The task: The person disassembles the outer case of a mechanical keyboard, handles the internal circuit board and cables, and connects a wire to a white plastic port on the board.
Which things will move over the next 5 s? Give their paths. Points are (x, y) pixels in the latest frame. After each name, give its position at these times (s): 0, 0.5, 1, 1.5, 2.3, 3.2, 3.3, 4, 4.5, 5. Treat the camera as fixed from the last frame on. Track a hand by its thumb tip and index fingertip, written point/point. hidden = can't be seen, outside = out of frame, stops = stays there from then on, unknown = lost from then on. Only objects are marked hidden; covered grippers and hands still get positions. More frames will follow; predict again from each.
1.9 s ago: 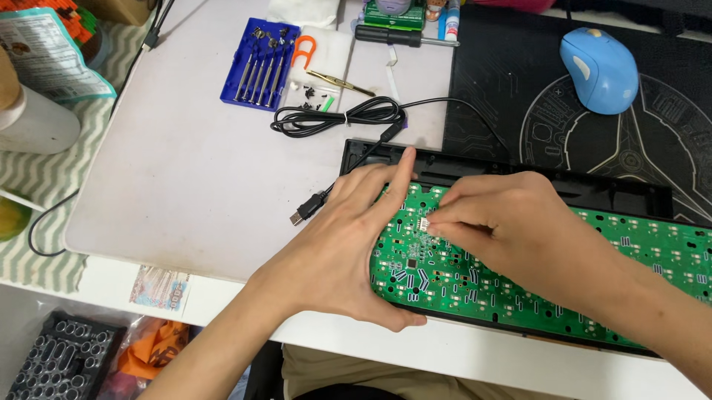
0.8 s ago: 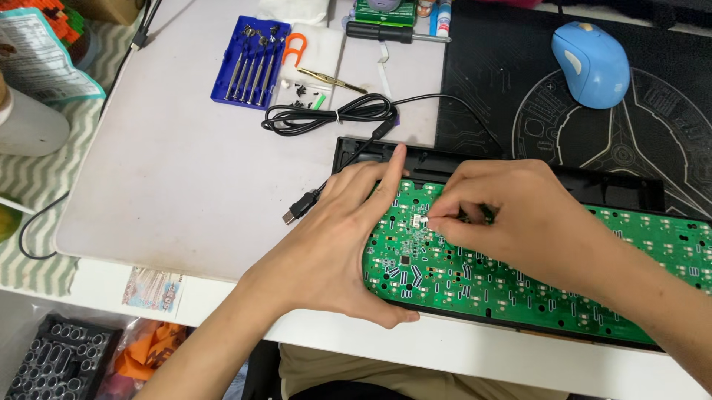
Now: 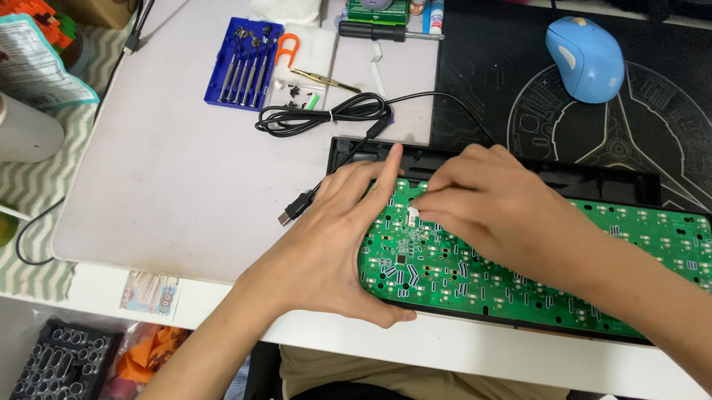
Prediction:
mechanical keyboard with green circuit board: (534, 257) (534, 257) (534, 257) (530, 257) (540, 259) (552, 261) stops
thin wire with white plug: (415, 212) (421, 220) (420, 220) (422, 218) (422, 222) stops
right hand: (432, 208)/(424, 210) (428, 226)/(426, 223) (421, 227)/(422, 225) (424, 229)/(421, 214) (426, 224)/(426, 228) (433, 229)/(430, 223) (428, 227)/(424, 225) (429, 227)/(423, 224) (428, 225)/(435, 222) (425, 223)/(424, 221)

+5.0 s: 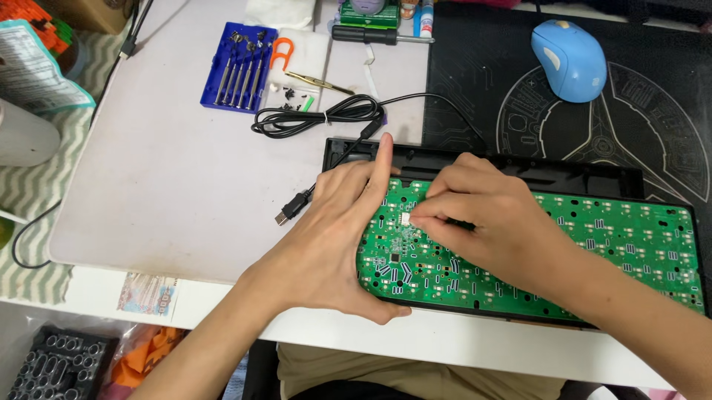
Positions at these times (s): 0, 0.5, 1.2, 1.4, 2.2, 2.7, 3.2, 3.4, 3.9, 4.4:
mechanical keyboard with green circuit board: (527, 249) (535, 254) (543, 261) (541, 263) (544, 264) (530, 259) (536, 263) (541, 264) (539, 270) (530, 262)
thin wire with white plug: (412, 220) (447, 208) (417, 222) (415, 223) (448, 211) (448, 211) (448, 211) (448, 211) (448, 211) hidden
left hand: (409, 319)/(390, 140) (407, 321)/(422, 196) (405, 330)/(415, 220) (401, 329)/(413, 220) (402, 329)/(411, 225) (416, 259)/(413, 220) (419, 236)/(420, 232) (422, 237)/(421, 232) (420, 221)/(422, 175) (584, 388)/(623, 228)
right hand: (414, 218)/(413, 217) (498, 213)/(484, 196) (418, 227)/(423, 227) (420, 224)/(425, 232) (566, 219)/(570, 210) (695, 254)/(696, 249) (697, 287)/outside (696, 294)/outside outside outside/(702, 279)

